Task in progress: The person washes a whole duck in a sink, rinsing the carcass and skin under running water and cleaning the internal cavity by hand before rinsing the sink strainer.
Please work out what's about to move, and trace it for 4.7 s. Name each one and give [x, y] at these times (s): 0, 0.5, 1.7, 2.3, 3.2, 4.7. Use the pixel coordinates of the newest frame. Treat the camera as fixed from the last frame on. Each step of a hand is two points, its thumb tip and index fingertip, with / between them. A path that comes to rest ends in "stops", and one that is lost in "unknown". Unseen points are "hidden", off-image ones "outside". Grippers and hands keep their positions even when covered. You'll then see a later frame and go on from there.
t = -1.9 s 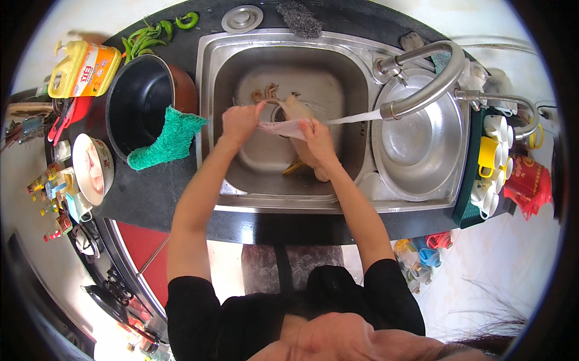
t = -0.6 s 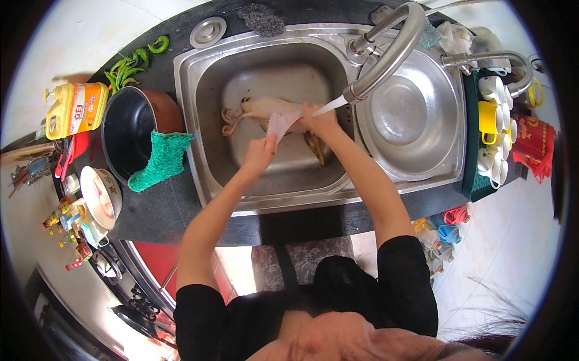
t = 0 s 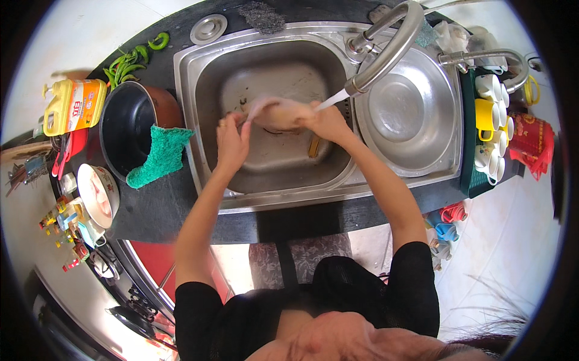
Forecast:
whole plucked duck: [282, 114] [278, 95] [283, 96] stops
left hand: [251, 126]/[243, 128] [305, 100]/[306, 103] [309, 147]/[303, 136] [299, 133]/[301, 139] [302, 129]/[292, 121] [303, 148]/[294, 128]
right hand: [305, 123]/[311, 116] [295, 129]/[305, 121] [323, 97]/[316, 99] [312, 96]/[306, 106] [291, 118]/[294, 113] [301, 114]/[296, 116]

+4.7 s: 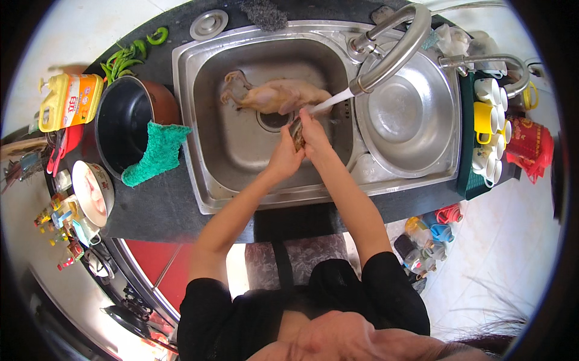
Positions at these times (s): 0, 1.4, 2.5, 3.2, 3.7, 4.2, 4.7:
whole plucked duck: [281, 97] [281, 100] [279, 102] [280, 113] [245, 124] [254, 107] [260, 113]
left hand: [301, 147]/[292, 126] [288, 144]/[284, 123] [283, 151]/[281, 130] [257, 170]/[253, 147] [194, 176]/[179, 148] [293, 123]/[280, 103] [281, 128]/[282, 113]
right hand: [300, 113]/[294, 114] [299, 136]/[299, 135] [297, 123]/[294, 121] [309, 117]/[304, 119] [315, 115]/[312, 101] [294, 111]/[291, 110] [299, 127]/[304, 109]

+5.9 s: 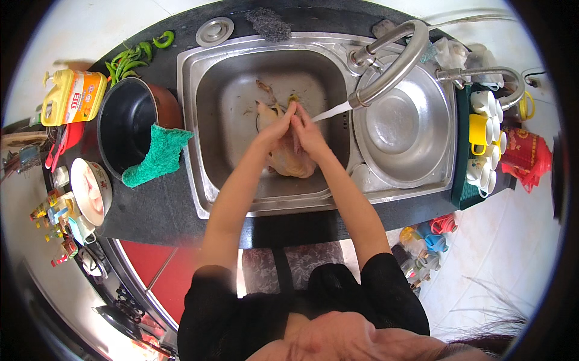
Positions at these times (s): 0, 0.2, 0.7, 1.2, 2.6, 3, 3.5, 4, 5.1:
whole plucked duck: [288, 149] [290, 149] [294, 150] [295, 149] [296, 146] [296, 149] [299, 142] [298, 144] [293, 151]
left hand: [298, 109]/[304, 125] [309, 102]/[313, 113] [306, 100]/[310, 106] [294, 104]/[297, 108] [304, 109]/[308, 114] [303, 114]/[310, 123] [298, 104]/[304, 107] [294, 110]/[300, 113] [292, 115]/[299, 121]
right hand: [297, 119]/[302, 111] [301, 133]/[309, 118] [310, 129]/[302, 138] [310, 141]/[309, 145] [305, 128]/[311, 127] [314, 127]/[305, 138] [310, 129]/[312, 122] [319, 120]/[317, 118] [298, 138]/[302, 138]

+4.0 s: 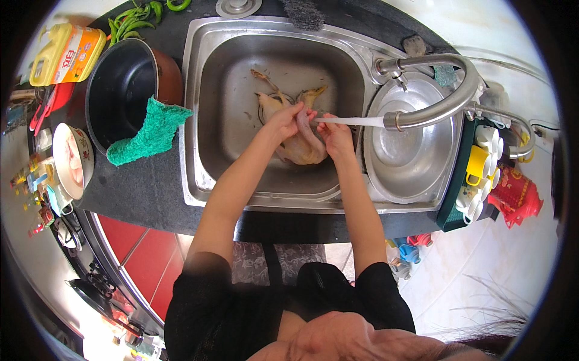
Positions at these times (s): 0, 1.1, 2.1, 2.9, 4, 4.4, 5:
whole plucked duck: [298, 138] [291, 144] [277, 143] [278, 142] [287, 141] [289, 140] [292, 141]
left hand: [300, 102]/[305, 106] [296, 107]/[303, 114] [279, 88]/[280, 98] [263, 86]/[277, 104] [271, 84]/[293, 93] [288, 86]/[306, 93] [292, 93]/[306, 102]
right hand: [325, 118]/[323, 115] [300, 132]/[304, 133] [297, 162]/[291, 157] [301, 156]/[302, 152] [311, 125]/[315, 118] [301, 127]/[307, 131] [311, 107]/[308, 114]

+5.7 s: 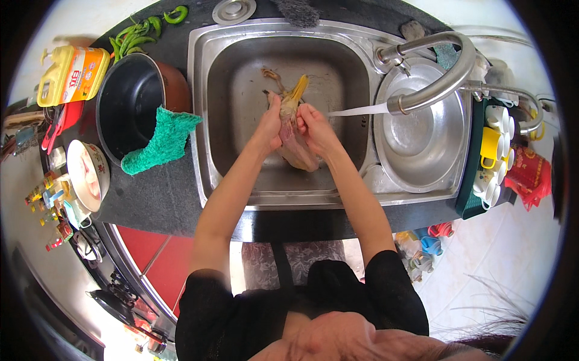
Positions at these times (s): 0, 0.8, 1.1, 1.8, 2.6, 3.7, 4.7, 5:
left hand: [277, 98]/[297, 106] [281, 99]/[295, 106] [304, 99]/[302, 104] [289, 129]/[278, 124] [295, 130]/[291, 134] [299, 132]/[290, 113] [299, 125]/[297, 127] [300, 125]/[298, 133]
right hand: [301, 106]/[299, 117] [299, 108]/[304, 119] [317, 109]/[317, 116] [316, 99]/[325, 91] [320, 104]/[316, 110] [306, 107]/[309, 112] [310, 100]/[310, 105] [308, 107]/[309, 111]

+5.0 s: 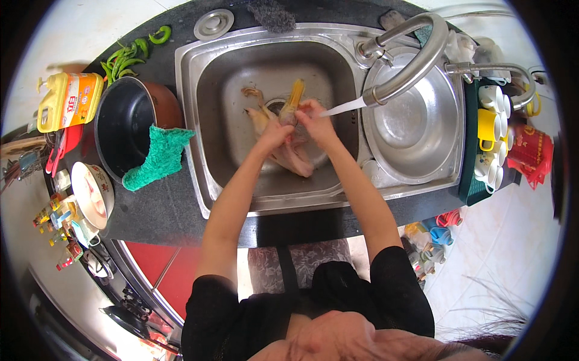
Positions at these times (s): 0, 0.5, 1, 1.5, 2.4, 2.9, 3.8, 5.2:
whole plucked duck: [287, 148] [286, 149] [285, 148] [286, 148] [286, 147] [286, 148] [291, 140] [305, 137]
left hand: [292, 129]/[290, 137] [290, 124]/[293, 132] [276, 107]/[287, 127] [275, 106]/[286, 127] [275, 107]/[287, 128] [281, 107]/[290, 119] [307, 90]/[309, 97] [307, 92]/[318, 100]
right hand: [297, 110]/[298, 113] [300, 107]/[297, 111] [290, 124]/[291, 126] [292, 125]/[292, 121] [291, 120]/[291, 121] [294, 119]/[297, 121] [306, 112]/[307, 102] [313, 123]/[312, 118]

